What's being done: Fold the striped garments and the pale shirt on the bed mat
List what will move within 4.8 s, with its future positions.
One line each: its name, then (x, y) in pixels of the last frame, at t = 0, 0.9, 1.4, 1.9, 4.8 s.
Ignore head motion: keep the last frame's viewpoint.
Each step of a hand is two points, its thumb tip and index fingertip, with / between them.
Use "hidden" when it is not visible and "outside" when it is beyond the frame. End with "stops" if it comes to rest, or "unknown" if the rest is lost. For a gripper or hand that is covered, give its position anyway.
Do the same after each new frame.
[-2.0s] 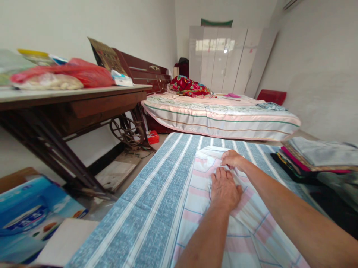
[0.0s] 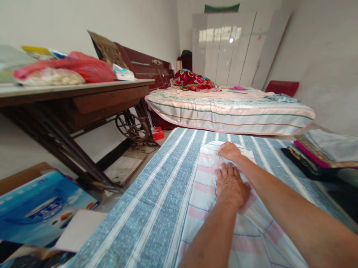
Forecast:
pale shirt with pink stripes: (235, 207) (235, 208) (235, 208) (234, 206) (222, 204)
right hand: (217, 153)/(220, 152) (228, 160)/(230, 162) (227, 158)/(230, 161) (239, 158)/(238, 161) unknown

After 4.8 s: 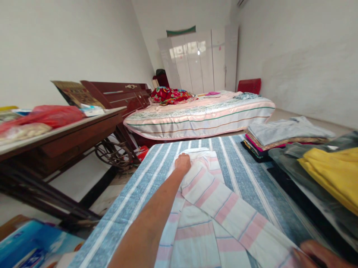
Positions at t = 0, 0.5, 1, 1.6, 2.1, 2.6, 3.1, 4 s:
pale shirt with pink stripes: (199, 208) (199, 209) (200, 212) (199, 213) (199, 213) (200, 216) (201, 219) (203, 240)
left hand: (187, 160)/(188, 160) (194, 163)/(193, 165) (202, 170)/(200, 170) (207, 174)/(204, 171) (206, 170)/(201, 167) (213, 172)/(202, 167) (213, 171)/(203, 167) (233, 232)/(234, 234)

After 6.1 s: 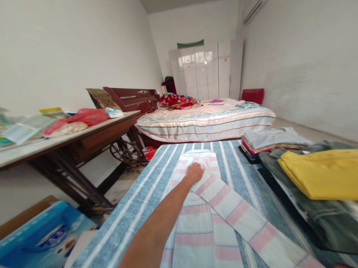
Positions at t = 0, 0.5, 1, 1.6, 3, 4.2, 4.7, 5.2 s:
pale shirt with pink stripes: (200, 206) (202, 207) (198, 214) (212, 215) (201, 205) (201, 218) stops

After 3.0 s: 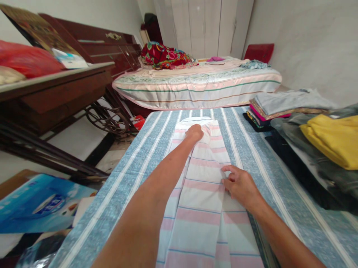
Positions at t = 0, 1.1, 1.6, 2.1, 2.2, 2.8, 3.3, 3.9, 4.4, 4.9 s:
pale shirt with pink stripes: (201, 175) (202, 185) (201, 186) (201, 185) (201, 185) (203, 182) (201, 184) (204, 184) (204, 191) (202, 194)
right hand: (224, 180)/(220, 173) (204, 195)/(209, 174) (203, 195)/(209, 174) (204, 194)/(209, 174) (204, 194)/(209, 174) (205, 194)/(210, 173) (204, 194)/(210, 172) (206, 194)/(212, 173) (206, 195)/(212, 174) (204, 230)/(209, 198)

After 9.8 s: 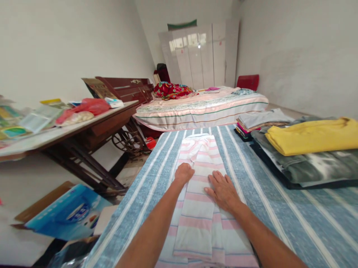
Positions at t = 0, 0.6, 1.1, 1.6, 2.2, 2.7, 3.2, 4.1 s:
left hand: (192, 172)/(192, 173) (190, 169)/(191, 170) (191, 168)/(191, 169) (192, 175)/(192, 170) (204, 184)/(202, 174) (206, 182)/(199, 171) unknown

